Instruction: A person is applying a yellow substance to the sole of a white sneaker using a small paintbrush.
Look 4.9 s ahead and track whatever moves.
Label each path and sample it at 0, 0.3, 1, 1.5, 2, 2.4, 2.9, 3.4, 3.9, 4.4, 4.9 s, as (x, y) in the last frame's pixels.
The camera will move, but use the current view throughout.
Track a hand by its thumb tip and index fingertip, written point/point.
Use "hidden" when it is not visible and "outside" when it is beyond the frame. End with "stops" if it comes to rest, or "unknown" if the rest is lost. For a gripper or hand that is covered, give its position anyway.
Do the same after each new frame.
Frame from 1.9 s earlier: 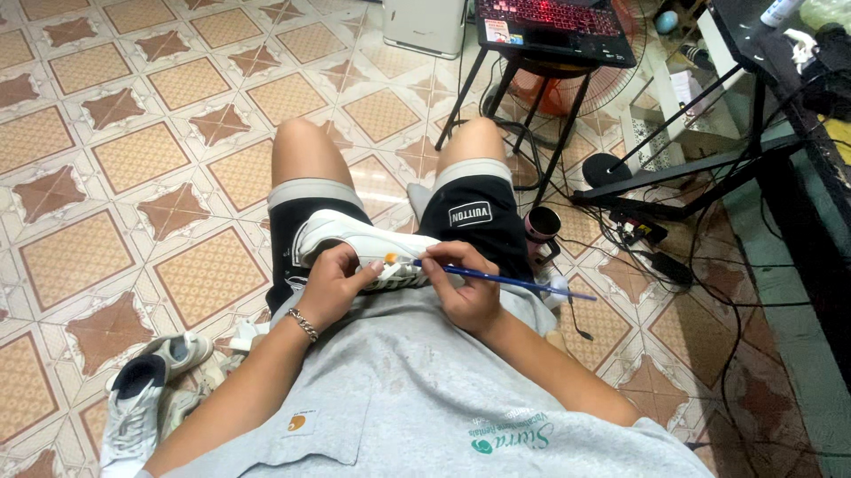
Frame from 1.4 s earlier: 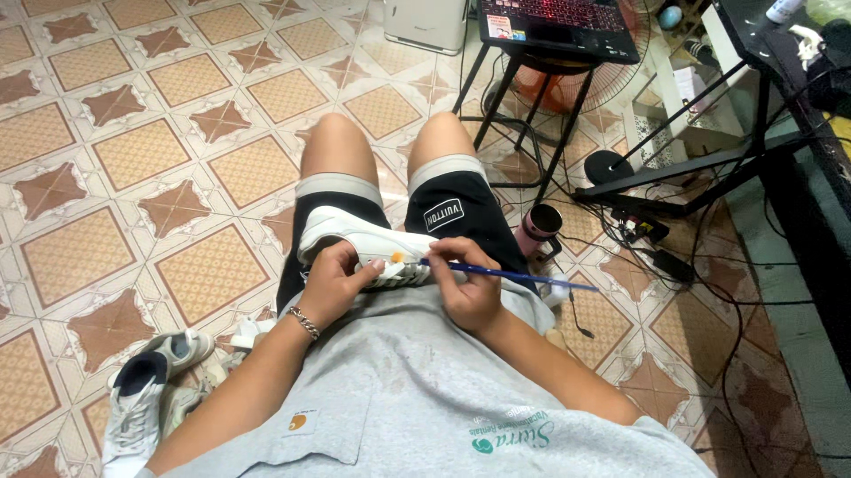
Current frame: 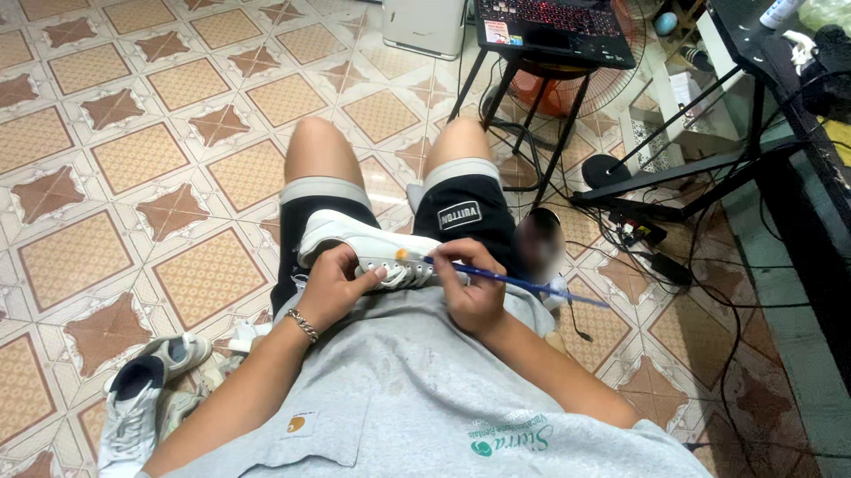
right hand: (440, 253)/(438, 248) (436, 255)/(435, 249) (424, 263)/(424, 254) (431, 258)/(432, 252) (425, 262)/(428, 253) (425, 265)/(427, 254) (430, 260)/(431, 251) (430, 261)/(430, 254) (435, 256)/(433, 252) (432, 260)/(432, 253) (427, 262)/(430, 255)

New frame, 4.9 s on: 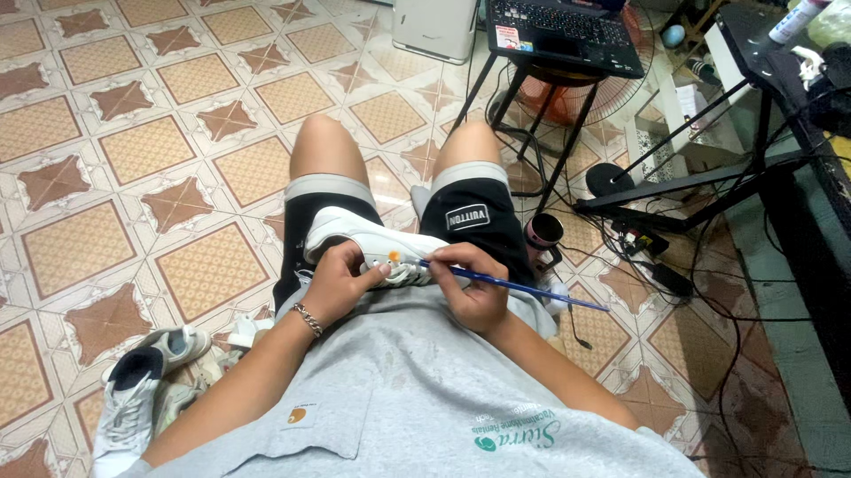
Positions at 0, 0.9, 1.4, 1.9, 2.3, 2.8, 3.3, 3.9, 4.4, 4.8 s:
right hand: (433, 260)/(437, 253) (430, 261)/(430, 253) (435, 256)/(433, 250) (438, 259)/(436, 253) (436, 262)/(433, 256) (422, 264)/(424, 257) (426, 264)/(426, 259) (428, 267)/(429, 260) (420, 267)/(420, 260) (422, 267)/(421, 261)

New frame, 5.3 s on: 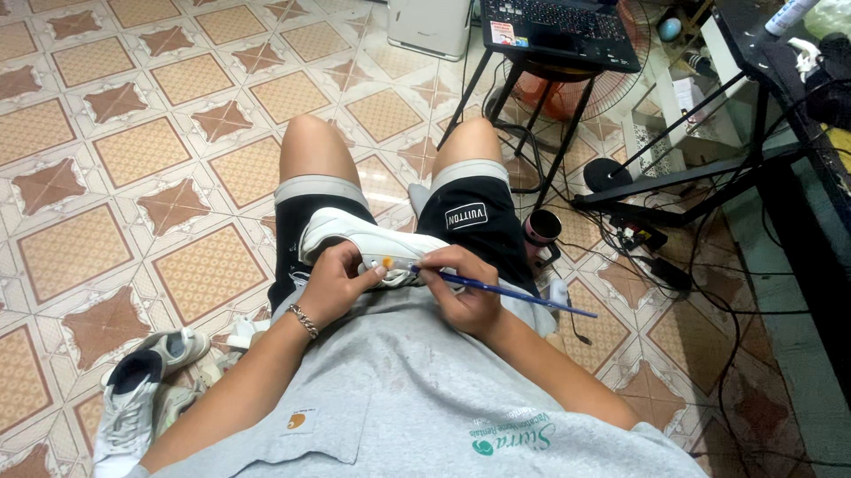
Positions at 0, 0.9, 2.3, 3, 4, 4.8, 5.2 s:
blue paintbrush: (489, 287) (482, 282) (484, 284) (490, 278) (489, 276) (496, 271) (501, 276)
right hand: (421, 267)/(420, 259) (418, 265)/(418, 256) (418, 266)/(421, 253) (427, 260)/(428, 249) (428, 260)/(426, 249) (435, 255)/(433, 248) (442, 253)/(437, 248)

